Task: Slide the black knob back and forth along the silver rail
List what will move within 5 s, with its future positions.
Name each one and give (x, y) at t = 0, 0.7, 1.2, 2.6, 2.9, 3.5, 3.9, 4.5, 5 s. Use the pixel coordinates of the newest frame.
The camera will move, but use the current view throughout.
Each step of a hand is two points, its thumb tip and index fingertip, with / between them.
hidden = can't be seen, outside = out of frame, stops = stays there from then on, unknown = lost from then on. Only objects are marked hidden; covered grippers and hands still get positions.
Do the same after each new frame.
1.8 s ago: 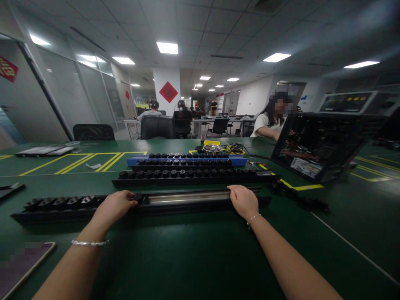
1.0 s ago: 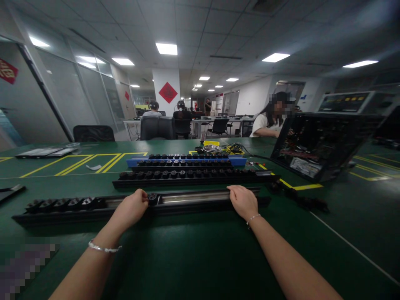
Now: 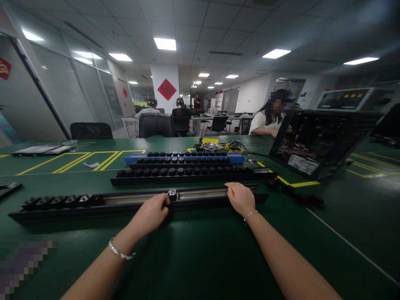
black socket knob: (173, 195) (178, 195) (179, 195) (197, 194) (200, 193) (214, 192) (216, 191) (220, 189) (231, 187)
left hand: (164, 208)/(169, 205) (168, 217)/(170, 222) (174, 221)/(176, 225) (180, 212)/(184, 196) (179, 207)/(177, 194) stops
right hand: (230, 188)/(225, 186) (230, 188)/(225, 186) (219, 191)/(215, 187) (195, 194)/(195, 187) (198, 193)/(198, 187) (212, 192)/(211, 186) (212, 191)/(213, 187) (217, 191)/(220, 186) (228, 190)/(230, 184)

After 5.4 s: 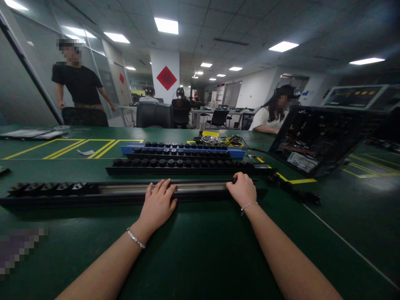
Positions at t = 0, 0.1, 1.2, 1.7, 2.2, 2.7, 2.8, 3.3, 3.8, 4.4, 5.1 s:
black socket knob: (236, 180) (238, 180) (260, 179) (267, 180) (280, 188) hidden hidden hidden hidden hidden hidden
black socket knob: (81, 188) (81, 188) (81, 188) (81, 188) (81, 188) (81, 188) (81, 188) (82, 185) (82, 186) (90, 186) (97, 186)
left hand: (175, 198)/(176, 187) (174, 198)/(176, 187) (174, 198)/(176, 187) (174, 198)/(175, 187) (174, 198)/(175, 188) (176, 197)/(176, 186) (172, 195)/(172, 185) (93, 182)/(78, 179) (92, 185)/(80, 184) (98, 184)/(89, 183) (105, 183)/(94, 181)
right hand: (232, 183)/(234, 179) (234, 182)/(237, 179) (256, 182)/(259, 178) (262, 181)/(265, 178) (277, 191)/(280, 187) (235, 178)/(230, 176) (229, 181)/(224, 180) (230, 181)/(226, 181) (230, 180)/(226, 181) stops

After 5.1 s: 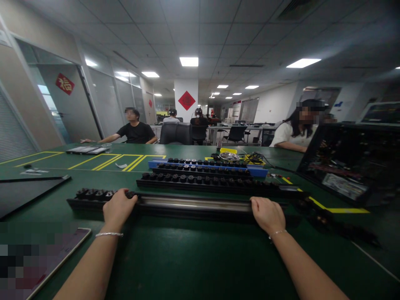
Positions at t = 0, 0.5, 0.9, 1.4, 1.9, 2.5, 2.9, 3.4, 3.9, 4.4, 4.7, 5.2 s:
black socket knob: (131, 196) (138, 195) (144, 196) (153, 197) (160, 198) (164, 201) (168, 202) (172, 201) (176, 201) (179, 201) (182, 201) (185, 202)
left hand: (136, 194)/(127, 192) (142, 195)/(136, 191) (150, 196)/(144, 192) (159, 197)/(153, 193) (166, 200)/(161, 195) (166, 208)/(162, 192) (171, 211)/(167, 193) (176, 214)/(170, 193) (179, 216)/(173, 194) (182, 215)/(176, 195) (184, 215)/(178, 196) (187, 217)/(182, 199)

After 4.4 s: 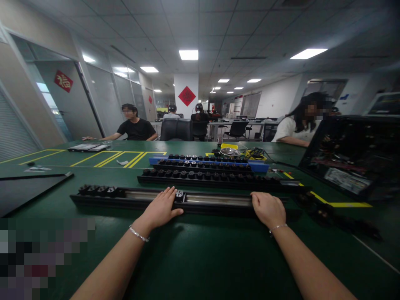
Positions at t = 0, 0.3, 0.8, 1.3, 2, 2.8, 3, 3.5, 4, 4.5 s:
black socket knob: (180, 197) (182, 197) (185, 197) (191, 198) (196, 198) (202, 197) (204, 198) (208, 198) (215, 199) (222, 199)
left hand: (183, 211)/(177, 191) (184, 210)/(179, 192) (187, 212)/(182, 194) (190, 213)/(187, 198) (191, 215)/(191, 197) (192, 219)/(196, 199) (192, 219)/(196, 198) (191, 217)/(195, 198) (191, 211)/(191, 195) (190, 210)/(191, 195)
right hand: (255, 196)/(251, 197) (255, 196)/(251, 197) (255, 197)/(250, 197) (255, 197)/(250, 197) (224, 200)/(221, 196) (200, 199)/(200, 192) (201, 199)/(201, 192) (206, 199)/(207, 193) (214, 200)/(213, 194) (220, 200)/(220, 195)

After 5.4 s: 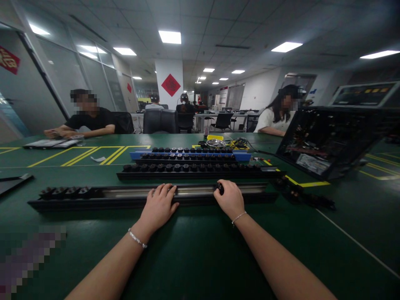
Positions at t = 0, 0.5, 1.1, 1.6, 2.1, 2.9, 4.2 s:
black socket knob: (220, 188) (226, 187) (237, 185) (248, 184) (263, 184) (277, 184) hidden
right hand: (219, 189)/(217, 184) (223, 187)/(224, 185) (235, 186)/(236, 184) (245, 185)/(246, 184) (259, 184)/(262, 182) (270, 185)/(274, 182) (258, 178)/(255, 172)

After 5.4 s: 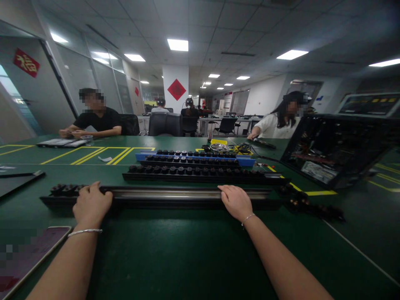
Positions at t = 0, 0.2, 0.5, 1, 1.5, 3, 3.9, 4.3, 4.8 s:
black socket knob: (100, 190) (101, 190) (103, 189) (108, 189) (116, 189) (142, 189) (153, 190) (155, 192) (160, 193)
left hand: (110, 188)/(98, 184) (109, 188)/(99, 184) (109, 188)/(102, 186) (116, 188)/(106, 188) (123, 188)/(113, 186) (148, 191)/(142, 186) (158, 192)/(153, 187) (157, 199)/(152, 183) (162, 203)/(157, 185)

